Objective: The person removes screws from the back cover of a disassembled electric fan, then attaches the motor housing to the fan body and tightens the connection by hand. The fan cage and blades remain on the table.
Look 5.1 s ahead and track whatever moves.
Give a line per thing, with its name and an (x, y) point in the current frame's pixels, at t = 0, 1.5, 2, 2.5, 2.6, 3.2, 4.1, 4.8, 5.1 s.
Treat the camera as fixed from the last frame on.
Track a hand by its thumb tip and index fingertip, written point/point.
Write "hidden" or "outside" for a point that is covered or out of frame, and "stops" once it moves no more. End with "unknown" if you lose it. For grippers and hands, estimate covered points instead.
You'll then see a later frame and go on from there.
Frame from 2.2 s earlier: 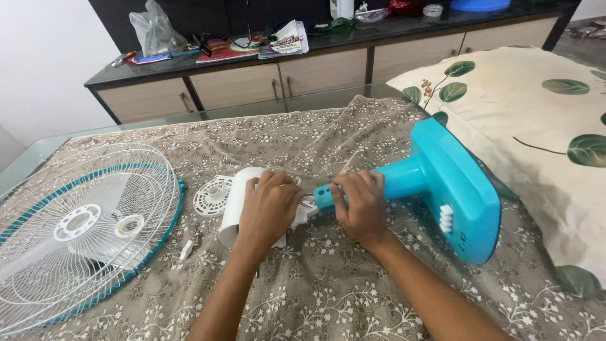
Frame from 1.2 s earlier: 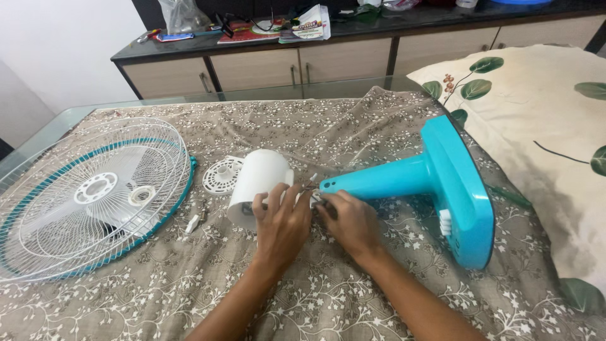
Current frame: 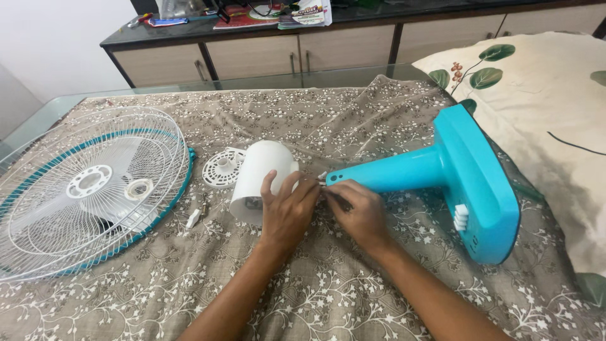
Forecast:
left hand: (314, 191)/(316, 188) (319, 194)/(319, 189) (317, 192)/(315, 193) (319, 192)/(314, 192) (319, 192)/(314, 193) (317, 191)/(315, 189) (328, 211)/(325, 205) (313, 198)/(324, 203) (299, 192)/(318, 192)
right hand: (326, 195)/(326, 186) (327, 192)/(328, 185) (323, 197)/(321, 189) (327, 201)/(325, 183) (332, 195)/(332, 179) (324, 202)/(326, 194) (356, 187)/(354, 181) (378, 175)/(373, 201) (356, 184)/(358, 203)

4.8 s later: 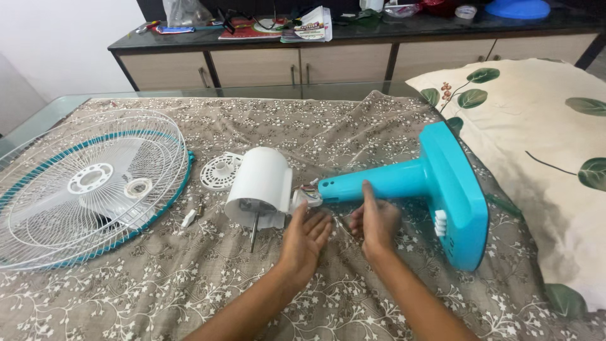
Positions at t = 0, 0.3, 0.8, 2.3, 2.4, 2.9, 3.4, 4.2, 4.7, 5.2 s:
turquoise fan stand: (432, 183) (432, 183) (432, 183) (418, 180) (417, 179) (420, 181) (417, 182) (420, 181) (429, 181) (427, 184)
left hand: (302, 205)/(312, 210) (289, 198)/(308, 199) (286, 190)/(314, 197) (280, 192)/(302, 184) (280, 191)/(301, 185) (282, 189)/(306, 186) (283, 193)/(310, 186) (285, 191)/(304, 186) stops
right hand: (364, 185)/(358, 210) (343, 192)/(344, 211) (306, 209)/(303, 198) (322, 181)/(307, 168) (335, 180)/(329, 166) (327, 199)/(336, 199) (300, 186)/(303, 177) (348, 184)/(347, 201) (382, 170)/(376, 177) (379, 172)/(373, 178)

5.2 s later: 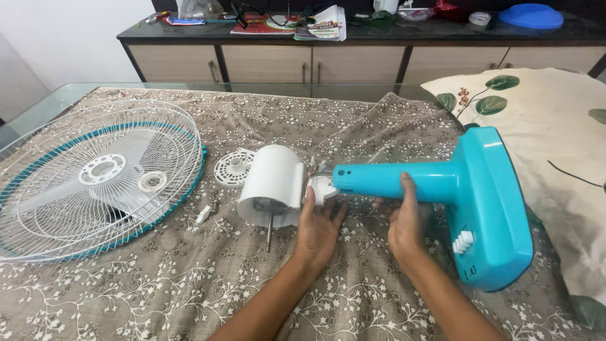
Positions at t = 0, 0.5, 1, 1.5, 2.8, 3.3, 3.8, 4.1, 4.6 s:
turquoise fan stand: (458, 189) (462, 187) (462, 189) (462, 192) (455, 192) (448, 198) (447, 200) (443, 201) (444, 187)
left hand: (311, 188)/(323, 182) (324, 199)/(344, 212) (330, 182)/(330, 151) (332, 174)/(334, 169) (327, 172)/(326, 168) (322, 173)/(337, 166) (336, 167)/(332, 162) (317, 202)/(327, 209) (317, 185)/(327, 181)
right hand: (406, 174)/(398, 180) (410, 172)/(399, 180) (411, 175)/(401, 179) (410, 176)/(401, 182) (401, 178)/(392, 183) (392, 185)/(389, 180) (389, 190)/(382, 192) (388, 189)/(379, 194) (389, 178)/(382, 180)

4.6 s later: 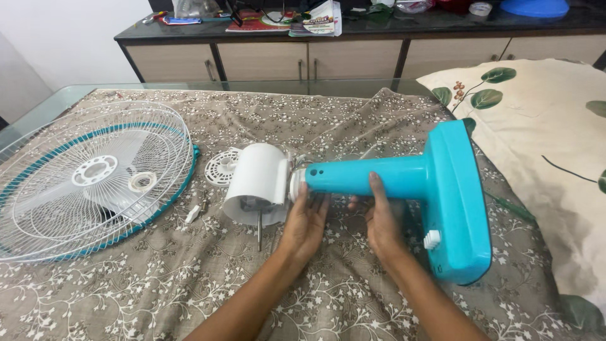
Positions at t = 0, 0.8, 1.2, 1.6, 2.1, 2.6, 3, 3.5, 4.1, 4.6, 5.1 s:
turquoise fan stand: (429, 184) (427, 168) (427, 166) (424, 168) stops
white wing screw: (192, 214) (192, 214) (192, 214) (192, 214) (192, 214) (192, 214) (192, 214) (192, 214) (234, 219) (286, 226) (346, 157)
left hand: (302, 185)/(315, 180) (301, 185)/(312, 176) (306, 183)/(314, 181) (309, 185)/(315, 182) (307, 184)/(313, 182) (310, 186)/(324, 181) (332, 193)/(346, 188) (260, 227)/(256, 223) (187, 216)/(187, 217) (273, 235)/(279, 225) (309, 193)/(326, 199)
right hand: (373, 176)/(368, 178) (369, 167)/(365, 165) (372, 167)/(367, 167) (373, 169)/(366, 175) (356, 196)/(359, 212) (423, 254)/(436, 260) (420, 262)/(428, 262) (409, 265)/(409, 249) (403, 266)/(405, 249) (331, 259)/(317, 227) (343, 162)/(339, 147)

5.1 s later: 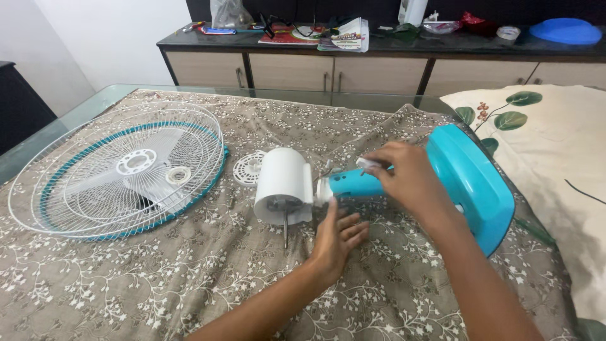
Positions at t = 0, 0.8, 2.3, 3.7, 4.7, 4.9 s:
white wing screw: (368, 165) (340, 166) (341, 167) hidden (342, 167) (342, 167)
left hand: (330, 196)/(344, 204) (330, 185)/(342, 184) stops
right hand: (365, 168)/(362, 155) (348, 169)/(338, 161) (342, 170)/(332, 158) (342, 170)/(336, 159) (354, 165)/(331, 161) (357, 166)/(336, 161)

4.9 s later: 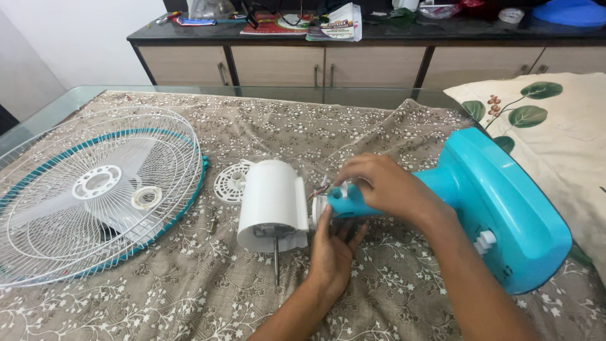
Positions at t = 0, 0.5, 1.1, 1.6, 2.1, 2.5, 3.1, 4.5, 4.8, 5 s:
right hand: (363, 187)/(337, 182) (361, 188)/(329, 182) (369, 187)/(336, 175) (360, 193)/(337, 176) (352, 202)/(328, 189) (336, 190)/(334, 181) (348, 202)/(338, 191) (334, 193)/(341, 181) (331, 202)/(339, 182) (344, 195)/(332, 179)

